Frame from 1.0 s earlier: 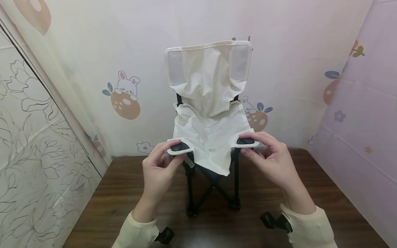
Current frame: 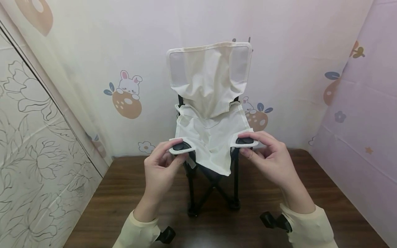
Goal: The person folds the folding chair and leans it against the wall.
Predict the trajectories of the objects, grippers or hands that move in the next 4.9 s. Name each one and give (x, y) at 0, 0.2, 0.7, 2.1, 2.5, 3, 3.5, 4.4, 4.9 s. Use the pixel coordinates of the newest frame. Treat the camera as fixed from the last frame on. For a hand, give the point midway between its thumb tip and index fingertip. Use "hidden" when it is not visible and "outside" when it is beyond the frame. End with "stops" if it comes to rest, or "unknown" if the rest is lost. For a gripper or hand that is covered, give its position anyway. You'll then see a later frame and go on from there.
left hand: (190, 148) (190, 148) (191, 147) (194, 146) (195, 146) (195, 144) (196, 144) stops
right hand: (248, 145) (247, 145) (247, 144) (245, 144) (244, 143) (243, 143) (242, 142) stops

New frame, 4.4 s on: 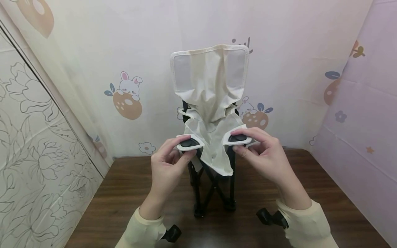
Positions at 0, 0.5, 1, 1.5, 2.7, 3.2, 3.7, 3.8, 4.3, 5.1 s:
left hand: (198, 145) (199, 144) (201, 144) (201, 143) (203, 143) (205, 143) (207, 142) (207, 142) (209, 142) (210, 141)
right hand: (241, 143) (239, 143) (239, 143) (238, 143) (234, 143) (233, 143) (231, 143) (231, 143) (229, 143) (227, 143)

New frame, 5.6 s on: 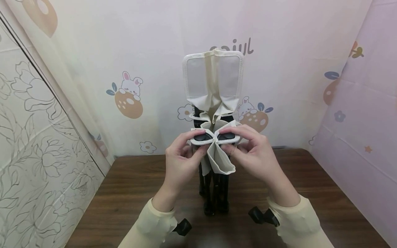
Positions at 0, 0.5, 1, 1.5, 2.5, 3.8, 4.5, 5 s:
left hand: (213, 140) (211, 137) (210, 137) (202, 141) (206, 191) (211, 210) (212, 212) (212, 213)
right hand: (228, 141) (229, 141) (232, 143) (243, 143) (236, 195) (235, 208) stops

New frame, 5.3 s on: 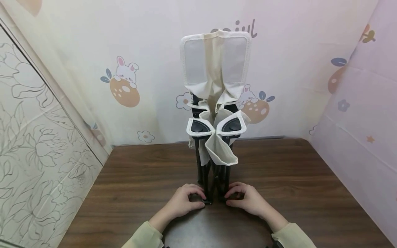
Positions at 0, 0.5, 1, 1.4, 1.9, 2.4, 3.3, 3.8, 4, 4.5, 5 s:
white folding chair with black frame: (215, 119) (215, 120) (215, 119) (215, 119) (215, 118) (214, 116) (213, 112) (213, 111) (212, 110) (212, 107) (212, 106)
left hand: (211, 203) (212, 203) (211, 203) (211, 202) (211, 201) (211, 197) (211, 193) (210, 190) (210, 189) (210, 184) (210, 182)
right hand: (233, 201) (233, 201) (232, 201) (232, 200) (232, 200) (231, 197) (230, 192) (230, 189) (229, 188) (228, 184) (228, 181)

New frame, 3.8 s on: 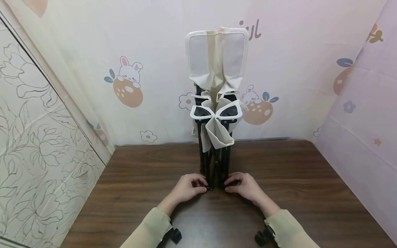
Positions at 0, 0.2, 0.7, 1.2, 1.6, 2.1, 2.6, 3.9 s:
white folding chair with black frame: (215, 110) (215, 109) (215, 107) (215, 106) (214, 104) stops
left hand: (212, 189) (212, 188) (212, 184) (212, 181) (212, 178) (212, 177) stops
right hand: (232, 188) (231, 187) (230, 183) (230, 180) (230, 177) (229, 177) stops

